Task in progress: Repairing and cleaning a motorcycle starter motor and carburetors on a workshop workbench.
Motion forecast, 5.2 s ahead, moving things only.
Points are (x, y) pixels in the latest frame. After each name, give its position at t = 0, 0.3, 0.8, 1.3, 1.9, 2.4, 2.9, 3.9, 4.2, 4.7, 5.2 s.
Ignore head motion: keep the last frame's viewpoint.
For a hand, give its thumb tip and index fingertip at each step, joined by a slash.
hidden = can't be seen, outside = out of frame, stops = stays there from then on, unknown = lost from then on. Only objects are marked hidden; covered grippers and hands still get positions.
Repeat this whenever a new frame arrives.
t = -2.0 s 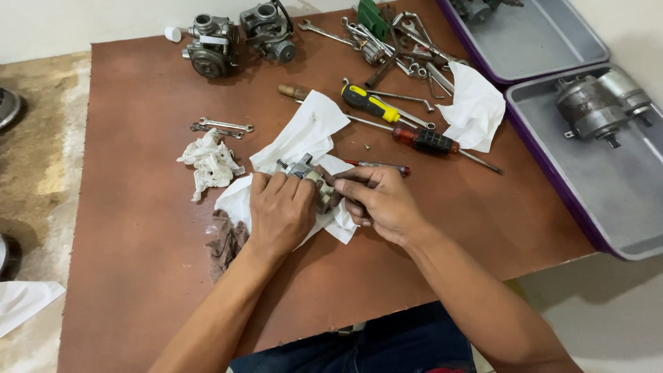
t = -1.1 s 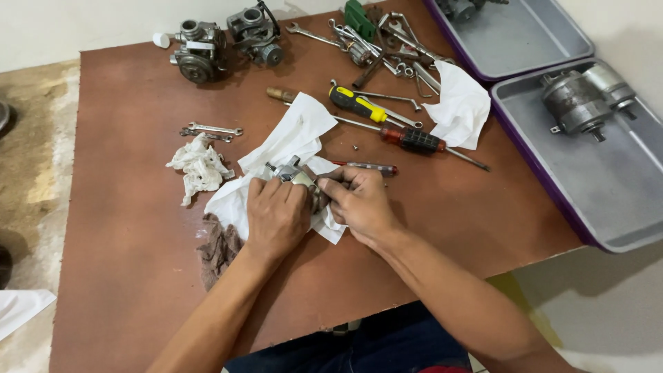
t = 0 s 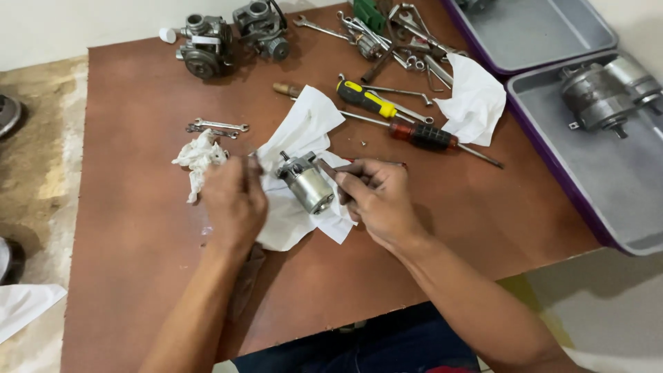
small folded brown sandpaper strip: (327, 169) (316, 164) (314, 166) (312, 164) (313, 164) (311, 166) (317, 165) (318, 165) (303, 166) (296, 170) (293, 171)
left hand: (254, 160)/(254, 177) (297, 175)/(287, 194) (302, 182)/(295, 197) (305, 181)/(299, 196) (304, 184)/(300, 195) (303, 180)/(296, 196) (311, 188)/(304, 196) (309, 177)/(299, 179) (301, 174)/(305, 154) (298, 177)/(314, 148) (293, 178)/(313, 154)
right hand: (338, 177)/(333, 179) (327, 172)/(326, 176) (324, 173)/(322, 178) (322, 173)/(319, 174) (324, 177)/(321, 181) (323, 177)/(320, 180) (329, 171)/(325, 174) (330, 171)/(328, 172) (314, 181)/(313, 172) (312, 188)/(309, 165) (313, 182)/(310, 160)

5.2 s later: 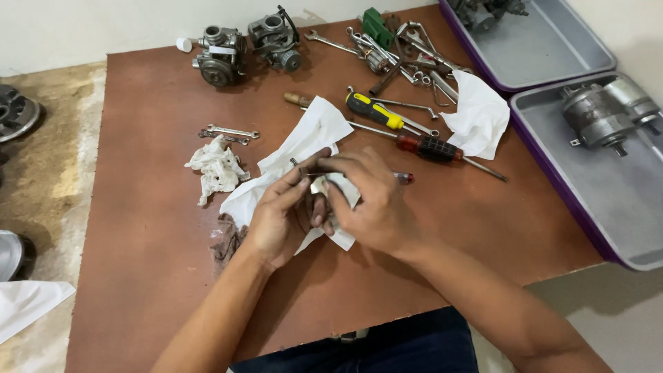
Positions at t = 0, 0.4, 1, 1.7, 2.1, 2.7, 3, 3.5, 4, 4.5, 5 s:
small folded brown sandpaper strip: (305, 174) (314, 179) (312, 180) (316, 178) (315, 180) (319, 175) (321, 177) (323, 178) (323, 176) stops
small flat metal piece: (316, 174) (324, 173) (321, 177) (326, 189) (320, 194) (324, 185) (327, 186) (330, 189) (328, 188) stops
left hand: (305, 181)/(324, 158) (310, 187)/(329, 166) (311, 197)/(312, 207) (314, 195)/(317, 208) (313, 193)/(318, 207) (316, 191)/(323, 205) (318, 193)/(325, 204) (319, 194)/(324, 207) (321, 191)/(326, 204) (320, 192)/(326, 206) (319, 186)/(325, 202)
right hand: (325, 185)/(322, 163) (336, 178)/(334, 168) (333, 183)/(335, 177) (336, 194)/(335, 194) (340, 192)/(337, 188) (341, 190)/(340, 189) stops

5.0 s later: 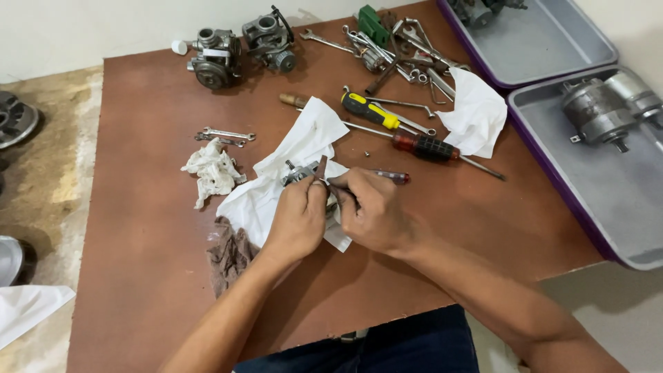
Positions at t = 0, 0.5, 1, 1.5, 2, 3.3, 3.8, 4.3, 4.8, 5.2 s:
small folded brown sandpaper strip: (320, 169) (301, 175) (204, 157) hidden hidden (243, 173) stops
small flat metal piece: (323, 182) (388, 115) (375, 134) (367, 161) (360, 188) hidden hidden (337, 210) (344, 181) (305, 138)
left hand: (318, 183)/(325, 199) (292, 198)/(297, 192) (214, 166)/(206, 166) (255, 190)/(209, 137) (274, 187)/(253, 146) (318, 228)/(302, 174) (316, 227)/(304, 178) (317, 226)/(306, 177) (321, 229)/(302, 170) (250, 170)/(219, 141)
right hand: (344, 188)/(341, 186) (394, 119)/(398, 117) (378, 138)/(376, 139) (313, 201)/(315, 175) (359, 206)/(358, 182) (345, 206)/(340, 206) (337, 212)/(342, 208) (350, 208)/(357, 199) (349, 185)/(346, 178) (311, 145)/(312, 140)

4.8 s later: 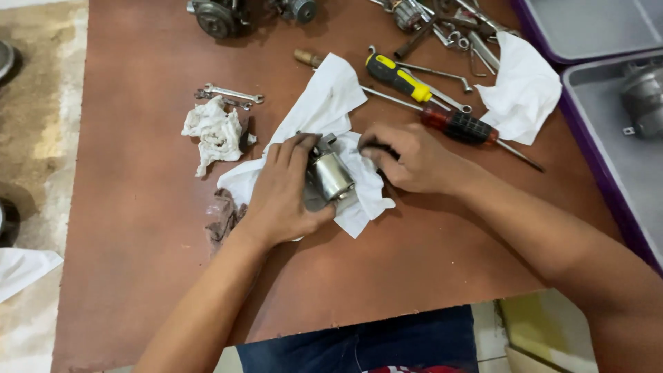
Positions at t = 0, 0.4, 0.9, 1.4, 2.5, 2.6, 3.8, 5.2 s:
small folded brown sandpaper strip: (246, 133) (246, 133) (246, 133) (246, 133) (402, 89) (412, 118) (432, 97) (430, 103)
small flat metal piece: (363, 151) (321, 96) (239, 105) (200, 84) (348, 140) (355, 138) (417, 109) (423, 111)
left hand: (332, 205)/(314, 135) (254, 131)/(218, 93) (235, 119)/(246, 109) (201, 103)/(217, 101) (333, 152)/(332, 145) (342, 149)/(340, 145) (402, 123)/(398, 125) (397, 131)/(404, 122)
right hand: (367, 156)/(365, 148) (328, 106)/(329, 99) (244, 114)/(246, 104) (255, 93)/(247, 92) (404, 99)/(391, 83) (414, 127)/(398, 116) (438, 108)/(426, 100) (435, 111)/(426, 105)

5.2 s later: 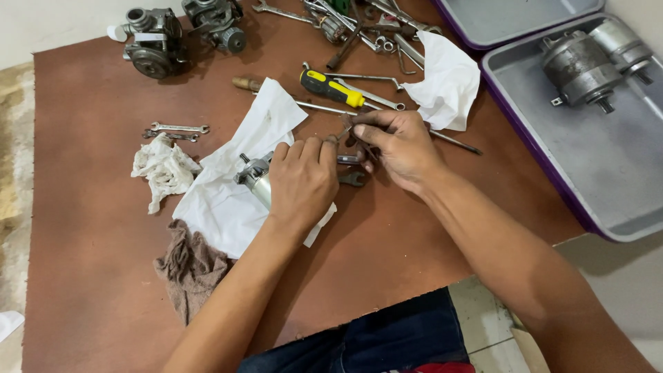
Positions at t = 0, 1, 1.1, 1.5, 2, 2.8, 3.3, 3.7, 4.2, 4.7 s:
small folded brown sandpaper strip: (347, 123) (372, 92) (372, 89) (367, 94) (362, 96) (356, 102) (353, 101) (356, 106) stops
small flat metal piece: (343, 132) (368, 103) (367, 102) (361, 103) (363, 106) (360, 115) (360, 114) (364, 120) (355, 113) (360, 115)
left hand: (323, 154)/(329, 144) (357, 117)/(355, 111) (354, 116)/(353, 113) (349, 120)/(348, 116) (363, 138)/(353, 121) (362, 137)/(351, 132) (363, 133)/(350, 129) (362, 139)/(354, 133) (360, 132)/(349, 130) (361, 137)/(351, 132)
right hand: (358, 129)/(349, 125) (376, 96)/(370, 101) (375, 98)/(371, 108) (373, 102)/(366, 106) (373, 106)/(369, 110) (378, 113)/(379, 117) (373, 116)/(375, 118) stops

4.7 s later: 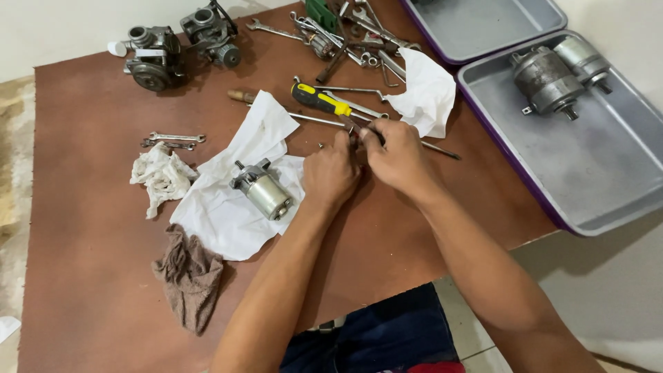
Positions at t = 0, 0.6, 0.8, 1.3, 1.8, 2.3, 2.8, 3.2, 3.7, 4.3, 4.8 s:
small folded brown sandpaper strip: (349, 122) (346, 121) (354, 124) (347, 122) (344, 120) (345, 121) (341, 111) (299, 95) (288, 96) (288, 99) (287, 103)
small flat metal piece: (351, 131) (352, 133) (345, 127) (344, 127) (345, 128) (340, 126) (345, 122) (300, 101) (295, 106) (294, 110) (287, 106)
left hand: (353, 151)/(343, 146) (351, 150)/(344, 146) (346, 146)/(340, 141) (348, 146)/(339, 143) (349, 146)/(340, 143) (347, 144)/(339, 141) (348, 140)/(341, 138) (300, 121)/(296, 123) (300, 124)/(290, 128) (300, 129)/(290, 132) (292, 128)/(285, 128)
right hand: (363, 131)/(364, 135) (360, 130)/(363, 135) (360, 132)/(361, 134) (359, 132)/(361, 133) (354, 129)/(361, 133) (354, 129)/(360, 134) (355, 123)/(357, 127) (311, 100)/(314, 105) (297, 105)/(299, 117) (302, 106)/(305, 116) (301, 114)/(301, 123)

